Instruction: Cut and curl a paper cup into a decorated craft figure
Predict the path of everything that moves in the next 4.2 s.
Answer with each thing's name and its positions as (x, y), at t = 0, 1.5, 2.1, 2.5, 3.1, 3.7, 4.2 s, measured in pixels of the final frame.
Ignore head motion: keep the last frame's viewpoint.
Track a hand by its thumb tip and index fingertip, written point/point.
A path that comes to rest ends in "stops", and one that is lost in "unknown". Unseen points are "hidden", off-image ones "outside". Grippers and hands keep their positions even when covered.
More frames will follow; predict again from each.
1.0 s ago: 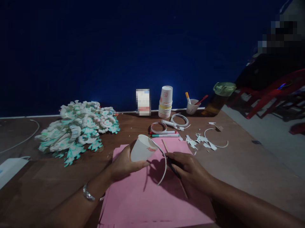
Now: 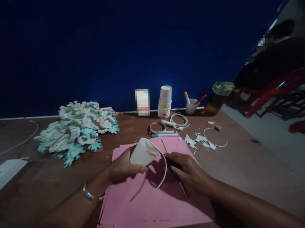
left hand: (148, 170)/(150, 153) (151, 169)/(149, 144) (152, 167)/(149, 147) (152, 168)/(150, 146) (150, 168)/(150, 151) (147, 170)/(149, 156) (150, 167)/(147, 142)
right hand: (168, 166)/(162, 166) (169, 164)/(161, 161) (170, 164)/(163, 164) (170, 167)/(163, 164) (169, 166)/(167, 170) (168, 167)/(162, 167) (168, 164)/(164, 167)

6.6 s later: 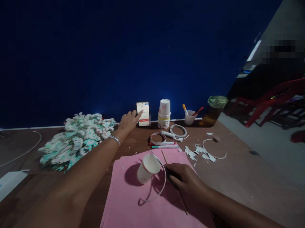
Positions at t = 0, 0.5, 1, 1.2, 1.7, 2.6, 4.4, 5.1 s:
white paper cup with red print: (148, 168) (148, 168) (148, 168) (153, 170) (147, 172) (144, 177) (140, 179) (138, 172)
black-handled scissors: (168, 171) (168, 171) (169, 171) (169, 172) (167, 177) (167, 183) (219, 163) (199, 161)
curved white paper rim strip: (165, 179) (165, 179) (165, 179) (166, 180) (165, 184) (165, 191) (207, 153) (191, 180)
left hand: (134, 118)/(142, 111) (133, 119)/(141, 112) (140, 138)/(139, 129) (149, 172)/(142, 144) (156, 183)/(154, 169) (152, 190)/(152, 178) (142, 188)/(151, 175) (136, 174)/(144, 161)
right hand: (167, 176)/(164, 179) (168, 175)/(163, 177) (169, 175)/(163, 173) (170, 177)/(162, 176) (169, 183)/(160, 175) (166, 187)/(160, 187) (219, 165)/(222, 169) (194, 172)/(189, 156)

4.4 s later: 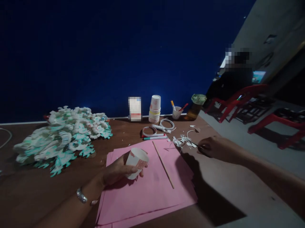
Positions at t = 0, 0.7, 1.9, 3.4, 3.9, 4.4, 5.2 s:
white paper cup with red print: (136, 163) (135, 156) (131, 147) (139, 150) (141, 150) (136, 145) (155, 153)
black-handled scissors: (198, 147) (184, 144) (156, 175) (154, 167) (155, 165) (163, 153) (168, 144)
curved white paper rim strip: (190, 141) (178, 158) (193, 155) stops
left hand: (138, 171)/(145, 161) (132, 159)/(138, 150) (125, 141)/(127, 138) (133, 146)/(137, 141) (133, 146)/(134, 146) (129, 148)/(129, 148) (117, 140)/(120, 150)
right hand: (198, 149)/(200, 152) (180, 152)/(176, 142) (162, 189)/(153, 181) (150, 177)/(150, 175) (152, 172)/(155, 177) (157, 159)/(157, 150) (165, 153)/(163, 145)

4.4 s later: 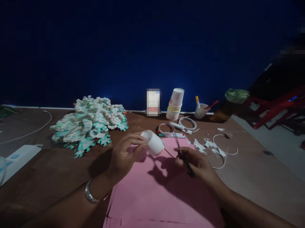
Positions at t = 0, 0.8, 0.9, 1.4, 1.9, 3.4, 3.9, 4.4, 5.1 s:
white paper cup with red print: (152, 142) (174, 155) (174, 155) (168, 155) (174, 146) (171, 150) (171, 150) (172, 147) (179, 138)
black-handled scissors: (183, 156) (192, 147) (192, 147) (189, 150) (194, 141) (189, 145) (189, 145) (190, 143) (198, 136)
left hand: (144, 143)/(145, 144) (132, 133)/(135, 144) (132, 130)/(130, 143) (156, 158)/(152, 166) (140, 138)/(134, 152) (139, 146)/(139, 150) (169, 118)/(178, 112) (130, 149)/(130, 156) (159, 169)/(170, 163)
right hand: (176, 162)/(175, 151) (188, 158)/(184, 147) (187, 157)/(184, 146) (180, 164)/(183, 149) (185, 153)/(187, 143) (183, 154)/(184, 145) (182, 155)/(183, 146) (183, 152)/(184, 142) (189, 145)/(190, 135)

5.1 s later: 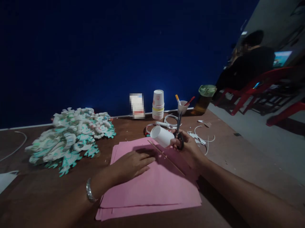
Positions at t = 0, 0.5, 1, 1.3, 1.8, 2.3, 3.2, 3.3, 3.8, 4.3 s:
white paper cup with red print: (163, 137) (160, 140) (150, 141) (138, 137) (141, 138) (139, 138) (149, 143) stops
black-handled scissors: (178, 132) (175, 135) (168, 142) (161, 160) (162, 164) (165, 155) (162, 163) stops
left hand: (150, 169)/(159, 162) (151, 161)/(154, 163) (147, 141)/(147, 135) (133, 134)/(133, 129) (136, 134)/(136, 129) (134, 133)/(134, 130) (141, 137)/(145, 133) (141, 137)/(145, 133) (141, 138)/(144, 133) (143, 139)/(146, 135)
right hand: (171, 141)/(173, 132) (170, 143)/(171, 136) (163, 151)/(163, 142) (158, 171)/(157, 163) (158, 176)/(159, 174) (163, 162)/(158, 156) (157, 172)/(157, 170) (157, 172)/(157, 170) (158, 170)/(155, 167) (158, 169)/(155, 166)

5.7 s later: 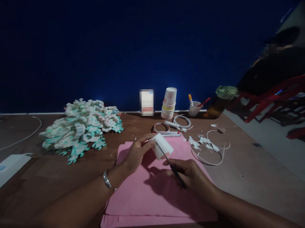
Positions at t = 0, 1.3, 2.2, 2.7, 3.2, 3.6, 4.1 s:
right hand: (165, 173)/(163, 171) (167, 172)/(163, 167) (167, 170)/(162, 166) (166, 169)/(161, 164) (166, 169)/(160, 166) stops

